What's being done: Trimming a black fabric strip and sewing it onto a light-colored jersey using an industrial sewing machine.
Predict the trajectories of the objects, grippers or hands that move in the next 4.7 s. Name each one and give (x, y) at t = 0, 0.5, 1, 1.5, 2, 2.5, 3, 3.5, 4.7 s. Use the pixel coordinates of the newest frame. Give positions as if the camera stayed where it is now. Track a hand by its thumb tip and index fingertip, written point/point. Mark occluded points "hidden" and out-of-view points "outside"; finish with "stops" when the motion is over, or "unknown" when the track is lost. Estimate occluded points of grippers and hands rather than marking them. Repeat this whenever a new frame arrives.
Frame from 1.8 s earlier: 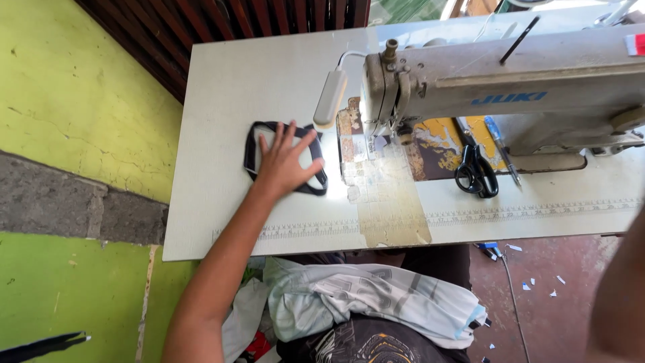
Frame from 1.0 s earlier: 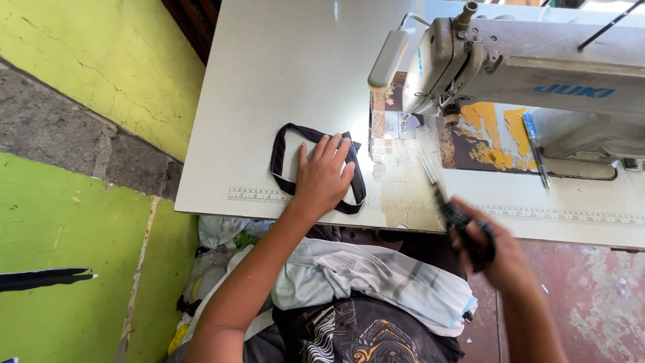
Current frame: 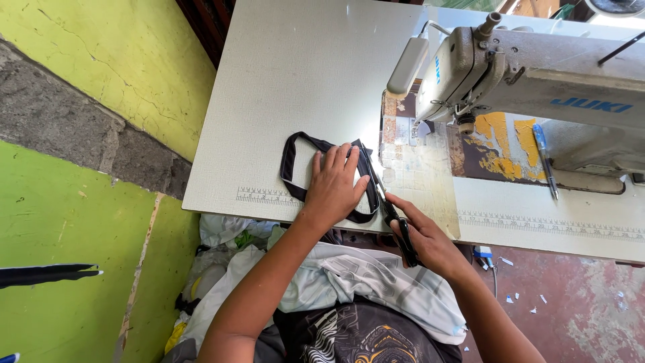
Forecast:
black fabric strip loop: (329, 176) (330, 178) (320, 189) (321, 190) (324, 189) (325, 189) (317, 183) stops
black-handled scissors: (388, 210) (391, 210) (400, 242) (389, 244) (389, 244) (390, 245) (402, 214) (412, 233) (392, 235)
left hand: (368, 179)/(357, 150) (368, 179)/(357, 150) (328, 164)/(345, 145) (336, 163)/(340, 168) (344, 163)/(339, 164) (363, 123)/(353, 121) (354, 178)/(354, 165) (346, 186)/(350, 174) (348, 190)/(348, 175)
right hand: (396, 221)/(385, 195) (395, 221)/(388, 197) (411, 261)/(393, 226) (392, 264)/(379, 226) (395, 266)/(380, 229) (394, 266)/(381, 229) (414, 227)/(399, 200) (424, 250)/(405, 221) (398, 250)/(383, 219)

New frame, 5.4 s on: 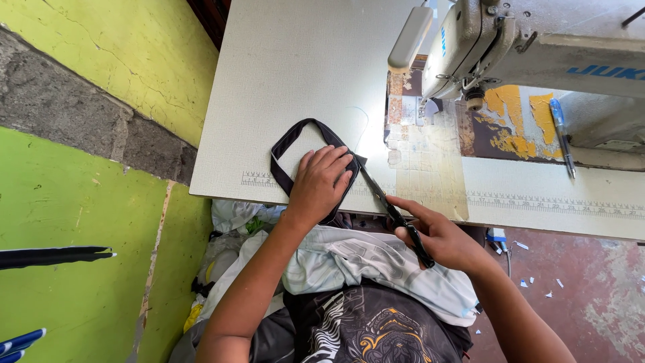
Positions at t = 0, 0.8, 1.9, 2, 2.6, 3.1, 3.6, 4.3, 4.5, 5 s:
black fabric strip loop: (313, 169) (296, 137) (296, 137) (296, 136) (294, 132) (322, 163) (450, 275) (486, 265) (464, 255) (516, 278)
black-handled scissors: (395, 215) (506, 231) (532, 140) (533, 142) stops
left hand: (349, 173)/(351, 158) (386, 169)/(391, 168) (347, 95)/(343, 93) (345, 119)/(337, 112) (319, 139)/(321, 146) (314, 173)/(325, 180) (406, 239)/(408, 246) (440, 233)/(435, 240) (438, 240)/(430, 248) (460, 243)/(458, 242)
right hand: (400, 227)/(389, 198) (518, 253)/(503, 214) (524, 160)/(538, 146) (525, 160)/(537, 146) (609, 351)/(589, 281) (363, 297)/(378, 296) (442, 249)/(436, 250) (496, 221)/(507, 184) outside (503, 254)/(459, 209)

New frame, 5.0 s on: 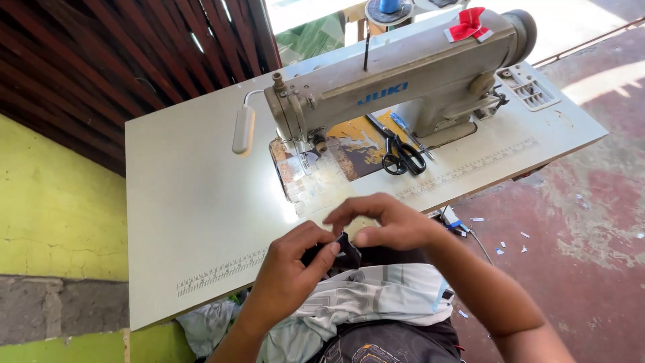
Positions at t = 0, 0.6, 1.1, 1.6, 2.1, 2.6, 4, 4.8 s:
black fabric strip loop: (341, 252) (331, 227) (336, 228) (350, 221) (345, 225) (346, 235) (348, 243) (339, 240)
left hand: (336, 246)/(339, 246) (319, 210)/(325, 220) (327, 211)/(330, 218) (339, 206)/(341, 212) (342, 218)/(336, 216) (340, 225)/(337, 225) (343, 229)/(341, 232) (336, 229)/(334, 225)
right hand: (355, 239)/(329, 222) (342, 212)/(342, 214) (351, 214)/(348, 216) (357, 211)/(351, 216) (353, 217)/(343, 214) (348, 228)/(341, 222) (350, 236)/(349, 229) (348, 228)/(348, 222)

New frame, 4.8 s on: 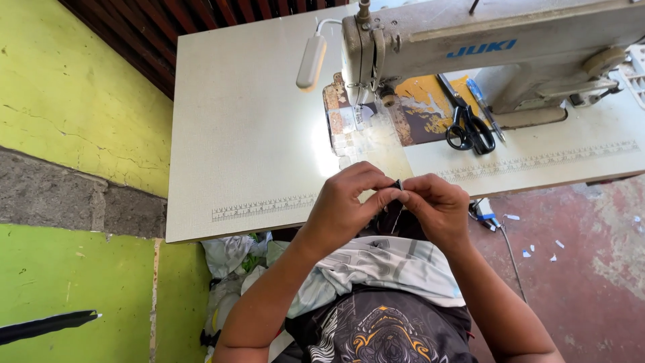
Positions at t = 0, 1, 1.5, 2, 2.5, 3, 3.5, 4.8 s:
black fabric strip loop: (393, 202) (333, 176) (329, 185) (330, 179) (329, 178) (334, 163) (335, 164) (348, 172)
left hand: (397, 190)/(395, 185) (250, 121)/(254, 121) (246, 125)/(249, 129) (242, 128)/(246, 132) (241, 131)/(243, 135) (234, 129)/(239, 133) (237, 135)/(243, 139) (267, 152)/(269, 164)
right hand: (401, 192)/(402, 186) (402, 238)/(411, 243) (401, 236)/(402, 238) (404, 225)/(404, 232) (411, 223)/(412, 232) (427, 193)/(429, 201) (423, 190)/(432, 189) (427, 184)/(426, 191)

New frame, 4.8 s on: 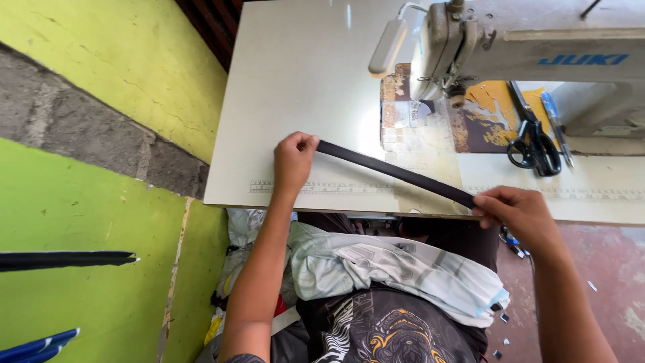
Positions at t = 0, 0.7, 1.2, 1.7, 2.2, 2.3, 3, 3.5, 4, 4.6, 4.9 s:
black fabric strip loop: (395, 172) (381, 167) (382, 164) (383, 165) (381, 163) (381, 164) (381, 165) (380, 165) (380, 166) (379, 169) (381, 222)
black-handled scissors: (530, 134) (530, 134) (530, 134) (531, 131) (504, 234) (496, 248) (482, 243) (482, 243) (480, 243) (502, 230) (533, 149)
left hand: (316, 137)/(315, 149) (455, 186)/(450, 194) (450, 192)/(450, 189) (450, 183)/(449, 183) (445, 176)/(442, 181) (445, 177)/(441, 182) (445, 179)/(441, 184) (444, 179)/(440, 184) (443, 180)/(440, 184) (444, 186)/(443, 190) (425, 275)/(424, 274)
right hand: (477, 199)/(474, 206) (453, 195)/(447, 199) (459, 193)/(454, 196) (526, 156)/(541, 149) (499, 269)/(515, 272) (488, 284)/(516, 286) (478, 282)/(508, 282) (478, 281)/(508, 283) (475, 284)/(505, 280) (496, 262)/(508, 250) (533, 174)/(548, 164)

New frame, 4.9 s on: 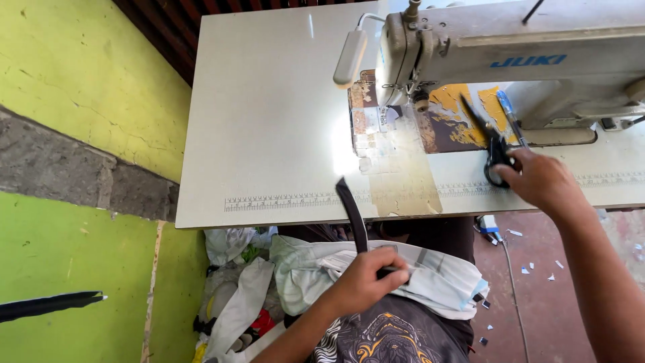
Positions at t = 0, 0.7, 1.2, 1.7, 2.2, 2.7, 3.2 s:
black fabric strip loop: (359, 227) (349, 278) (348, 267) (346, 255) (365, 262) (412, 257) (267, 158)
black-handled scissors: (494, 143) (503, 132) stops
light-colored jersey: (373, 270) (373, 270) (373, 270) (373, 270) (389, 270) (408, 244) (341, 195)
left hand: (406, 275)/(405, 274) (361, 274)/(363, 274) (363, 274)/(358, 261) (355, 253)/(360, 251) (373, 259)/(373, 256) (428, 252)/(423, 223) (288, 137)/(294, 126)
right hand: (496, 167)/(509, 156) (378, 163)/(343, 160) (417, 150)/(392, 142) (540, 240)/(518, 243) (477, 298)/(476, 285) (516, 215)/(517, 228) (464, 195)/(453, 181)

